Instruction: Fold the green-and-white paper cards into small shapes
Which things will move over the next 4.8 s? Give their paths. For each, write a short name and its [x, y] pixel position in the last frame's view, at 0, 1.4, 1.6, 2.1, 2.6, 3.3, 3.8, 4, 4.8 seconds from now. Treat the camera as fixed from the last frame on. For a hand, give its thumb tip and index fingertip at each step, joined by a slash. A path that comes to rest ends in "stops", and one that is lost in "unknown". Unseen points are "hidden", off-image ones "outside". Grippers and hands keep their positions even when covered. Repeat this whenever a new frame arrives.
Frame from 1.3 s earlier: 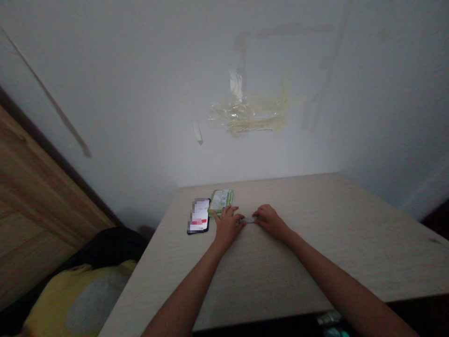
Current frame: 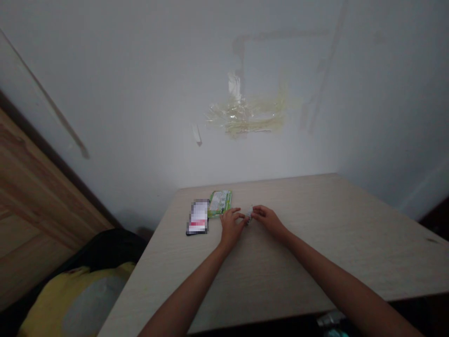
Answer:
small folded green-and-white card: [248, 216] [249, 215] [249, 215] [249, 216] [248, 216] [249, 216] [249, 218] [251, 220] [276, 202]
right hand: [252, 214]/[251, 210] [251, 214]/[250, 217] [251, 213]/[250, 218] [251, 214]/[250, 219] [251, 213]/[251, 218] [252, 213]/[252, 219] [254, 214]/[253, 210] [256, 218]/[257, 218] [281, 204]/[282, 207]

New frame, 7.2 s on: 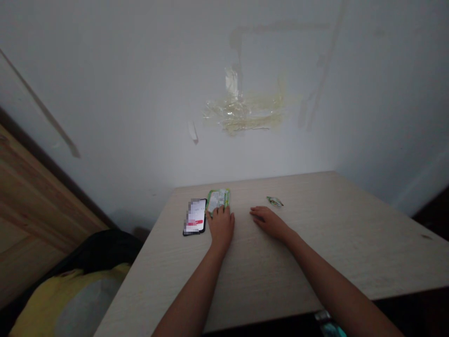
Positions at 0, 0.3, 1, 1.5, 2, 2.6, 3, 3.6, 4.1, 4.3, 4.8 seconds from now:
green-and-white printed paper card: [218, 200] [219, 201] [222, 202] [236, 206] [243, 210] [244, 211] [245, 212] [245, 213] [245, 211] [246, 211] [250, 213]
left hand: [232, 214]/[229, 207] [232, 214]/[230, 208] [231, 212]/[233, 213] [245, 217]/[244, 216] [246, 217]/[248, 216] [241, 217]/[242, 213] [248, 226]/[247, 218] [249, 229]/[247, 220] [247, 223]/[246, 221] [246, 219]/[247, 218] [244, 219]/[244, 203]
right hand: [255, 220]/[249, 213] [255, 220]/[250, 213] [256, 221]/[250, 213] [257, 217]/[251, 208] [256, 219]/[250, 215] [253, 222]/[249, 215] [257, 229]/[252, 217] [256, 229]/[251, 218] [256, 225]/[251, 219] [257, 219]/[253, 217] [257, 214]/[255, 207]

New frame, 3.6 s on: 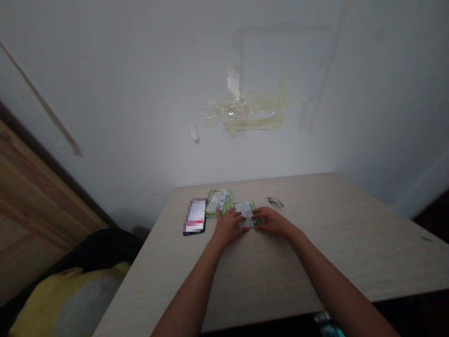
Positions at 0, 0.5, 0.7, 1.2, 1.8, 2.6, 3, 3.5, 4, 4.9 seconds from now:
left hand: [249, 230]/[247, 220] [247, 223]/[246, 221] [246, 220]/[247, 218] [244, 219]/[244, 203] [246, 223]/[248, 216] [248, 225]/[248, 217] [248, 226]/[249, 218] [250, 226]/[249, 219] [247, 223]/[249, 223] [241, 221]/[243, 220]
right hand: [256, 229]/[251, 219] [256, 225]/[251, 219] [257, 220]/[253, 217] [257, 215]/[255, 207] [257, 215]/[254, 207] [259, 216]/[255, 215] [259, 215]/[255, 215] [257, 217]/[253, 216] [257, 216]/[253, 212] [255, 220]/[249, 213]

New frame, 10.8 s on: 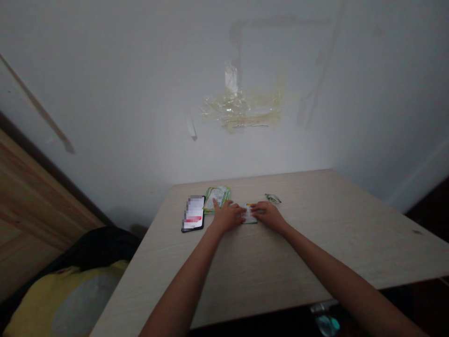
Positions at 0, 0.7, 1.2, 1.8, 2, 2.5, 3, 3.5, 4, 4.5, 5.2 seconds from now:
right hand: [255, 215]/[251, 210] [258, 211]/[253, 210] [257, 214]/[252, 212] [260, 222]/[252, 221] [259, 224]/[253, 224] [260, 224]/[255, 224] [260, 218]/[254, 216] [259, 209]/[252, 206] [259, 207]/[252, 203] [257, 210]/[252, 210] [255, 213]/[252, 213]

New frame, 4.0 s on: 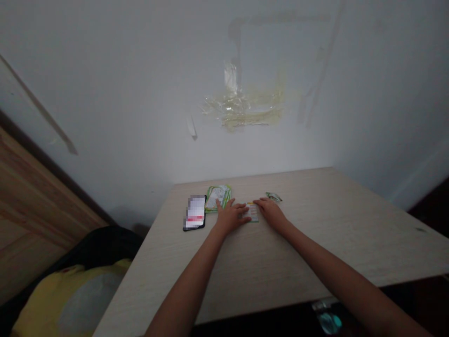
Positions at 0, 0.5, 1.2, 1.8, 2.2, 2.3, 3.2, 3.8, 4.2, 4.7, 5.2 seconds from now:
right hand: [260, 206]/[253, 202] [258, 209]/[253, 208] [256, 212]/[253, 211] [254, 206]/[252, 205] [252, 202]/[251, 202] [252, 201]/[251, 201] [253, 205]/[250, 205] [256, 211]/[251, 209] [259, 217]/[255, 215] [260, 221]/[257, 220] [259, 220]/[258, 220]

